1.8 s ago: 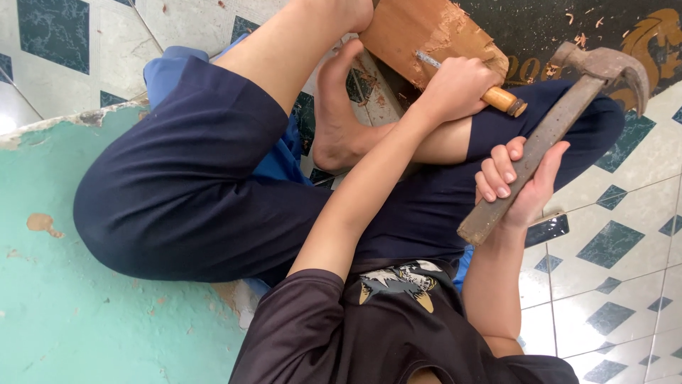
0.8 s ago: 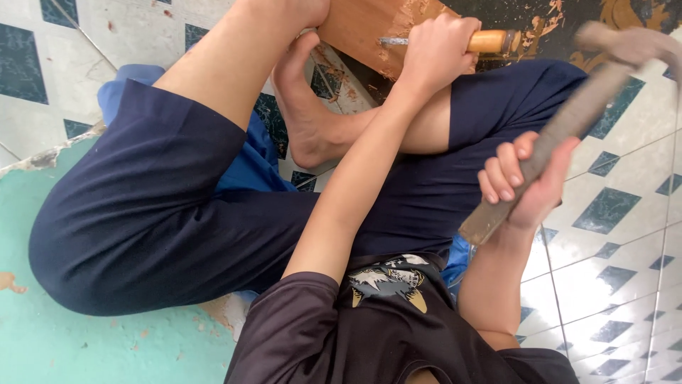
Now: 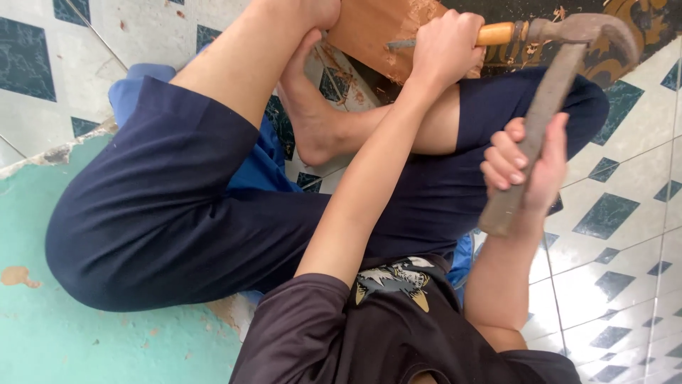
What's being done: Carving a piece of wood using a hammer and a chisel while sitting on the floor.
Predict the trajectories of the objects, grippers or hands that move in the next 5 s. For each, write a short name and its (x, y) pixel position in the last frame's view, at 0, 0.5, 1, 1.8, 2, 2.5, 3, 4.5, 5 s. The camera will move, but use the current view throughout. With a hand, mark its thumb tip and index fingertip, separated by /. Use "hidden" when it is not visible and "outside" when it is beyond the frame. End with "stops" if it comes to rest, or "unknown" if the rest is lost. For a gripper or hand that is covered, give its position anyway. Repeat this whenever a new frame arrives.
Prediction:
claw hammer with wooden handle: (546, 107) (582, 120) (585, 121) (553, 105) (559, 111) (546, 113) (557, 104) (589, 91) (544, 95)
chisel with orange wooden handle: (460, 37) (460, 37) (460, 35) (459, 53) (458, 55) (460, 41) (459, 35) (457, 27) (457, 27)
left hand: (472, 44)/(467, 43) (472, 42)/(467, 44) (470, 41)/(465, 41) (469, 62)/(465, 60) (470, 64)/(469, 60) (473, 50)/(467, 44) (471, 44)/(467, 38) (468, 29)/(460, 33) (468, 31)/(461, 28)
right hand: (562, 115)/(517, 139) (606, 134)/(550, 147) (609, 135)/(554, 137) (565, 123)/(517, 140) (571, 128)/(523, 143) (558, 131)/(511, 148) (576, 123)/(525, 140) (610, 100)/(552, 115) (565, 109)/(519, 130)

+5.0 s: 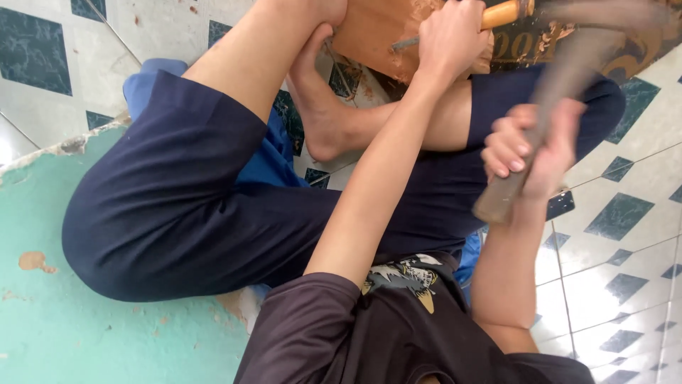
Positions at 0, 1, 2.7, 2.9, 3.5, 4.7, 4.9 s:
claw hammer with wooden handle: (554, 91) (557, 103) (646, 86) (652, 78) (654, 66) (651, 15) outside
chisel with orange wooden handle: (467, 23) (468, 28) outside hidden hidden hidden hidden
left hand: (478, 27)/(471, 24) (472, 36)/(470, 39) outside outside (385, 12)/(371, 32) outside outside
right hand: (575, 104)/(528, 126) (573, 115)/(525, 138) outside/(621, 84) outside/(624, 78) outside/(628, 66) (673, 24)/(606, 64) outside/(605, 7)

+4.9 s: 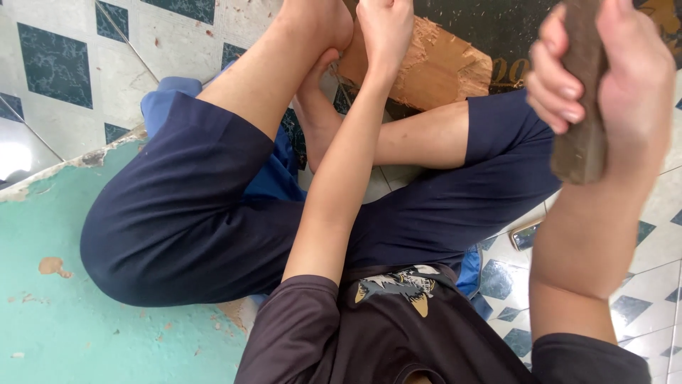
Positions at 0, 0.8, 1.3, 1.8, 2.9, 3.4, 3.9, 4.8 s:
claw hammer with wooden handle: (584, 48) (537, 49) (540, 41) (545, 36) (495, 34) (484, 30) (519, 36) (535, 38)
left hand: outside/(386, 22) (414, 14)/(400, 40) (395, 49)/(385, 74) outside/(396, 34) outside/(398, 14) outside/(396, 19) outside/(392, 22) outside/(391, 22)
right hand: outside/(553, 53) outside/(505, 30) outside/(503, 18) outside/(512, 12) outside/(466, 28) outside/(464, 33) outside/(489, 19) outside/(506, 24)

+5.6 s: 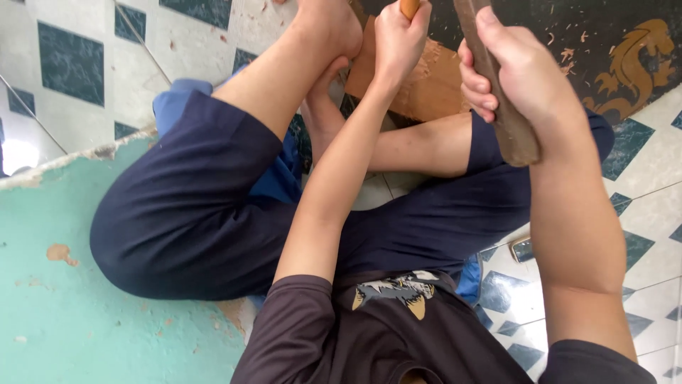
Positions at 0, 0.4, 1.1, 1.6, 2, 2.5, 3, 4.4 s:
claw hammer with wooden handle: (482, 48) (499, 56) (534, 48) (581, 67) (563, 71) (562, 73) (560, 74) (558, 68)
chisel with orange wooden handle: (408, 12) (404, 16) (404, 13) (367, 88) (369, 84) (371, 77) (375, 76) hidden
left hand: (423, 5)/(407, 31) (421, 6)/(401, 32) (433, 1)/(412, 18) (373, 87)/(379, 85) unknown
right hand: (478, 11)/(466, 66) (516, 7)/(478, 60) (561, 5)/(514, 40) (616, 37)/(573, 52) (595, 39)/(557, 67) (592, 35)/(559, 57) (594, 34)/(561, 59) (589, 32)/(552, 60)

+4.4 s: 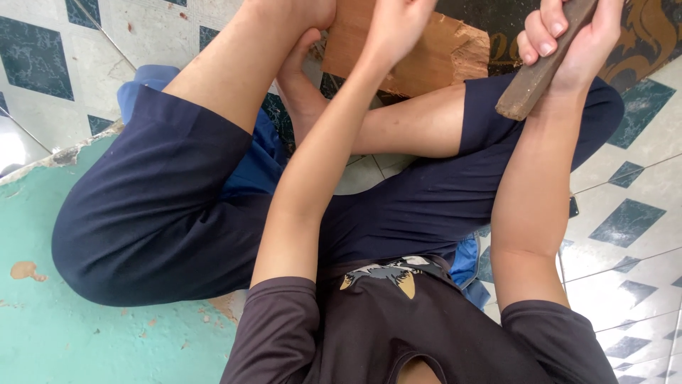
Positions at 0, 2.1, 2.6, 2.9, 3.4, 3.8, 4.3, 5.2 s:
claw hammer with wooden handle: (570, 27) (548, 49) (533, 43) (542, 44) (526, 45) (526, 39) (523, 46) (511, 36)
chisel with orange wooden handle: hidden outside (431, 9) (419, 1) outside (417, 3) (410, 1) outside
left hand: outside/(430, 4) outside/(435, 2) outside/(420, 14) outside/(433, 8) outside/(421, 7) outside/(411, 5) outside/(418, 9) outside/(404, 1)
right hand: outside/(563, 16) (578, 3)/(519, 50) outside/(507, 45) outside/(520, 37) (549, 3)/(504, 55) outside/(499, 49) outside/(500, 48) outside/(488, 37)

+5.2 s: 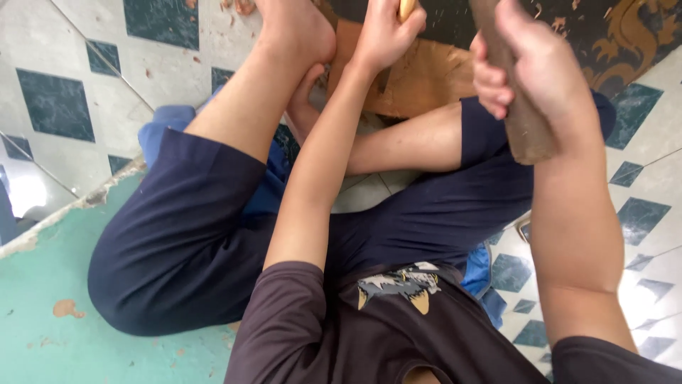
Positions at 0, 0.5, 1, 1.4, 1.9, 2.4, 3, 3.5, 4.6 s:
claw hammer with wooden handle: (501, 53) (501, 56) (499, 53) (540, 43) (517, 41) (515, 39) (482, 34) (467, 32) (477, 52)
chisel with orange wooden handle: (402, 20) (403, 22) (410, 24) (388, 14) (376, 13) (371, 14) (375, 13) (381, 13) (383, 40)
left hand: (415, 16)/(397, 26) (416, 20)/(396, 25) (421, 25)/(399, 24) (404, 6)/(388, 19) outside/(369, 21) (383, 1)/(367, 24) outside/(363, 22) (389, 1)/(369, 21) (394, 0)/(375, 31)
right hand: outside/(479, 55) outside/(483, 53) (508, 2)/(483, 55) outside/(514, 40) outside/(494, 43) outside/(492, 29) outside/(452, 16) outside/(444, 30) outside/(448, 32)

